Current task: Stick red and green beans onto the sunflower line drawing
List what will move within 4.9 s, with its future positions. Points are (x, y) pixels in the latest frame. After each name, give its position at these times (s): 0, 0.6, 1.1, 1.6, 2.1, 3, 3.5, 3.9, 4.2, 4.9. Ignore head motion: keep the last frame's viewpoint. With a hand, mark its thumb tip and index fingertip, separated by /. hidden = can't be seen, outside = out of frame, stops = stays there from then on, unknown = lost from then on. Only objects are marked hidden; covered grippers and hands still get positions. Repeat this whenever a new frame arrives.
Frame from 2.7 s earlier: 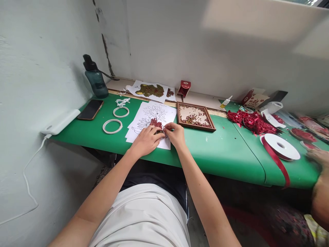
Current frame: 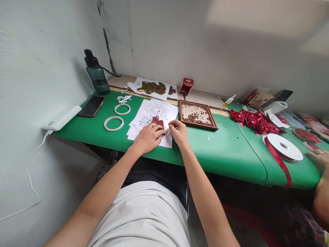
small strip of white tape: (168, 128) (167, 127) (166, 127) (165, 126) (164, 126) (164, 127) (166, 126) (166, 128) (165, 131) (167, 134)
left hand: (162, 136)/(166, 133) (162, 136)/(166, 134) (162, 136)/(166, 134) (161, 136)/(166, 134) (162, 136)/(166, 134) (161, 136)/(166, 133) (161, 136)/(167, 130) (161, 135)/(165, 127) stops
right hand: (170, 126)/(169, 126) (168, 126)/(167, 126) (167, 126)/(165, 126) (166, 126)/(164, 126) (165, 126)/(164, 127) (166, 125)/(165, 126) (168, 122)/(167, 123) (169, 126)/(164, 128) (169, 131)/(165, 131) (170, 138)/(168, 141)

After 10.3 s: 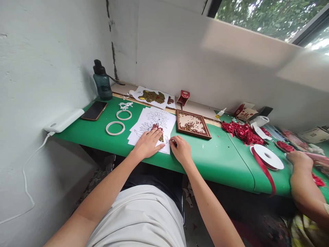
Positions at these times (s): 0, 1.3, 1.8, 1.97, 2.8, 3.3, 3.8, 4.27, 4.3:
left hand: (164, 144)/(164, 132) (164, 145)/(165, 141) (164, 145)/(166, 141) (164, 145)/(166, 138) (164, 145)/(165, 135) (163, 144)/(163, 141) stops
right hand: (172, 140)/(170, 141) (172, 141)/(170, 142) (172, 141)/(170, 142) (172, 141)/(170, 142) (168, 143)/(164, 139) (170, 145)/(164, 144) stops

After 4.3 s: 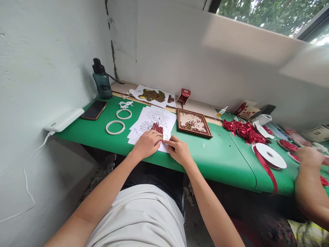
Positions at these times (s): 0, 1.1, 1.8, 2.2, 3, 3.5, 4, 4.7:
left hand: (160, 141)/(164, 140) (159, 141)/(163, 141) (158, 141)/(163, 141) (158, 142)/(163, 142) (165, 144)/(164, 132) (155, 131)/(154, 124) (151, 134)/(159, 128) (164, 142)/(165, 134)
right hand: (170, 145)/(162, 142) (171, 145)/(163, 141) (172, 145)/(164, 142) (172, 144)/(164, 141) (174, 143)/(167, 139) (174, 143)/(168, 138) (174, 143)/(167, 139) (169, 133)/(166, 133)

